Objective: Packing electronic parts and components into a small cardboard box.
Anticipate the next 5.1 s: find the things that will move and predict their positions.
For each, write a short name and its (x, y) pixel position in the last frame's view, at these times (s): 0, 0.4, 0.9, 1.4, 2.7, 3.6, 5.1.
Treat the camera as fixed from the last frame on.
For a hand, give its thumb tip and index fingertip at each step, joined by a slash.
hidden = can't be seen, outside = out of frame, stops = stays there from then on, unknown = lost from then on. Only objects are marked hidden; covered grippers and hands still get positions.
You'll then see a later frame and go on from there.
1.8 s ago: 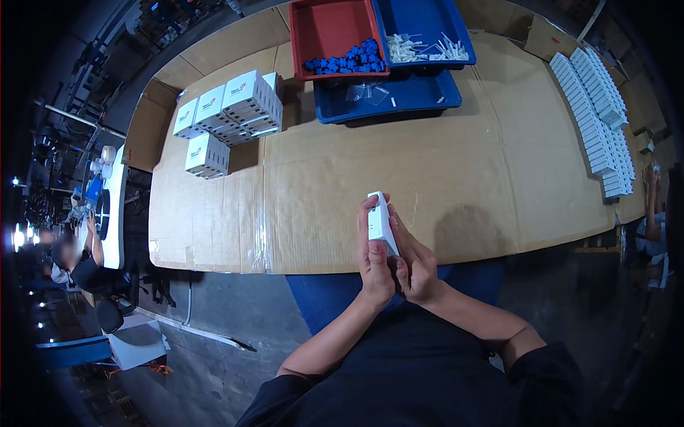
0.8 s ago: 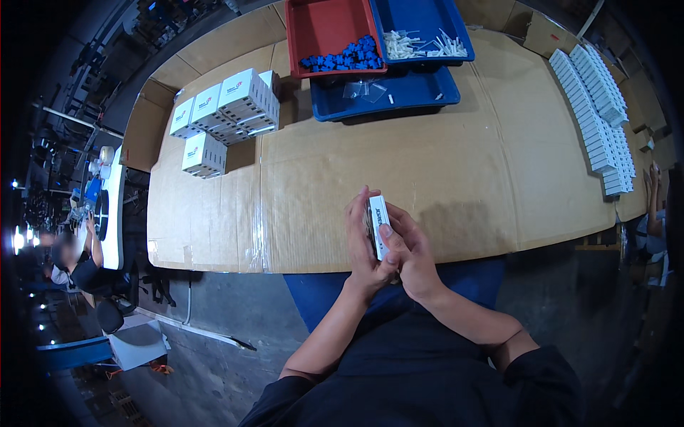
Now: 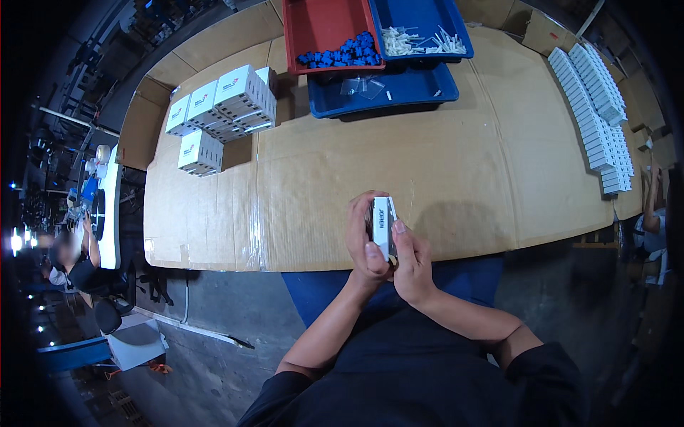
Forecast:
white box base with parts inside: (377, 227) (369, 201) (379, 224) (393, 219) (359, 219) (357, 208) (358, 234)
white square box lid: (384, 226) (378, 199) (391, 225) (403, 215) (368, 215) (364, 208) (364, 231)
left hand: (378, 240)/(373, 193) (378, 231)/(365, 182) (366, 209)/(400, 202) (376, 219)/(404, 212) (350, 211)/(377, 215) (340, 211)/(356, 184) (375, 250)/(350, 203)
right hand: (402, 224)/(381, 239) (400, 221)/(388, 193) (384, 261)/(382, 200) (409, 251)/(400, 188) (387, 231)/(381, 208) (372, 239)/(375, 202) (369, 235)/(363, 216)

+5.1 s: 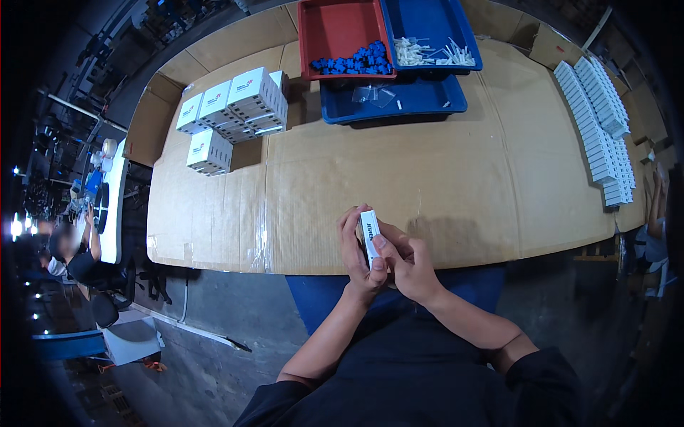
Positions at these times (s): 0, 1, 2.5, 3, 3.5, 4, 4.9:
white box base with parts inside: (366, 239) (381, 232) (372, 226) (371, 229) (392, 220) (377, 224) (383, 228)
white square box lid: (372, 237) (389, 230) (379, 224) (379, 226) (395, 219) (382, 226) (387, 227)
left hand: (383, 255)/(359, 209) (364, 225)/(382, 211) (363, 219)/(388, 218) (359, 222)/(388, 225) (411, 251)/(367, 191) (357, 238)/(367, 192) (394, 251)/(360, 198)
right hand: (377, 241)/(370, 222) (391, 282)/(399, 213) (395, 243)/(390, 220) (395, 244)/(391, 222) (396, 233)/(394, 212) (385, 258)/(391, 213) (403, 228)/(386, 212)

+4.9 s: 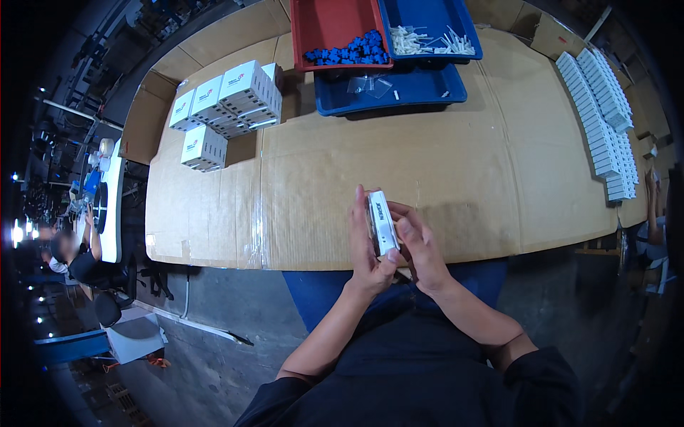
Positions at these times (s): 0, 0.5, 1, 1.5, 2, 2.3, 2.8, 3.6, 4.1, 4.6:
white box base with parts inside: (377, 224) (373, 228) (368, 233) (364, 200) (361, 213) (364, 198) (365, 188) stops
white square box lid: (383, 222) (378, 227) (390, 230) (420, 197) (424, 215) (419, 191) stops
small clear plastic bag: hidden hidden hidden hidden hidden hidden (384, 83) (380, 156) (387, 184) (389, 190)
left hand: (391, 247)/(356, 191) (384, 251)/(365, 201) (354, 247)/(363, 203) (352, 205)/(345, 177) (373, 258)/(371, 230) (384, 242)/(377, 215) (379, 231)/(354, 199) (372, 170)/(370, 161) (393, 197)/(380, 173) (385, 201)/(386, 177)
right hand: (400, 223)/(383, 205) (379, 237)/(378, 209) (392, 233)/(382, 218) (425, 191)/(423, 180) (421, 249)/(423, 226) (416, 219)/(419, 201) (391, 81)/(395, 80) (396, 147)/(394, 146) (392, 180)/(393, 184) (399, 185)/(397, 188)

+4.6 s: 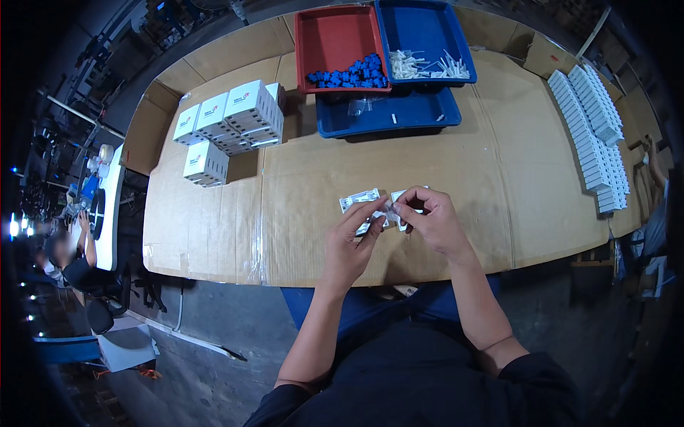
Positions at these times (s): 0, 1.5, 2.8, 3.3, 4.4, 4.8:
small clear plastic bag: (387, 210) (391, 221) (384, 174) (390, 179) (381, 192) (383, 201)
thin metal pin tool: hidden (421, 118) (415, 128) (398, 167) hidden hidden
left hand: (382, 220)/(384, 198) (394, 211)/(412, 217) (367, 157)/(401, 163) (378, 168)/(406, 169) (377, 177)/(397, 182) (371, 186)/(396, 190)
right hand: (396, 206)/(394, 208) (428, 115)/(422, 119) (419, 130)/(417, 126) (403, 161)/(400, 156) (413, 91)/(412, 93) (420, 74)/(419, 69)

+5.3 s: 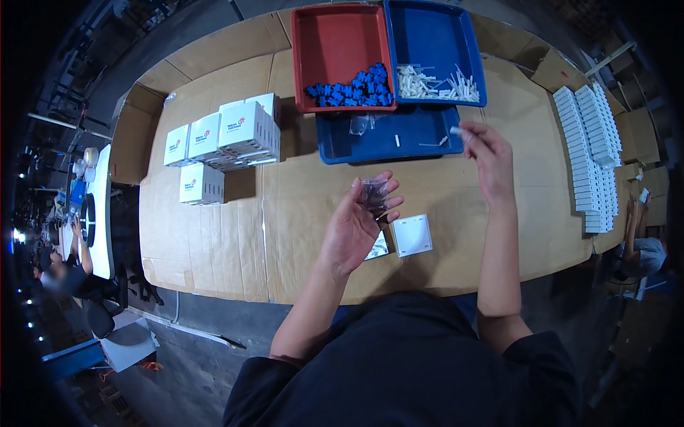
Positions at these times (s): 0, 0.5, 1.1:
small clear plastic bag: (374, 194) (394, 218) (390, 223)
small white plastic peg: (456, 131) (413, 199) (393, 216)
left hand: (353, 183)/(385, 174) (381, 206)/(408, 204) (377, 207)/(403, 211)
right hand: (467, 134)/(462, 130) (426, 199)/(425, 191) (401, 219)/(397, 216)

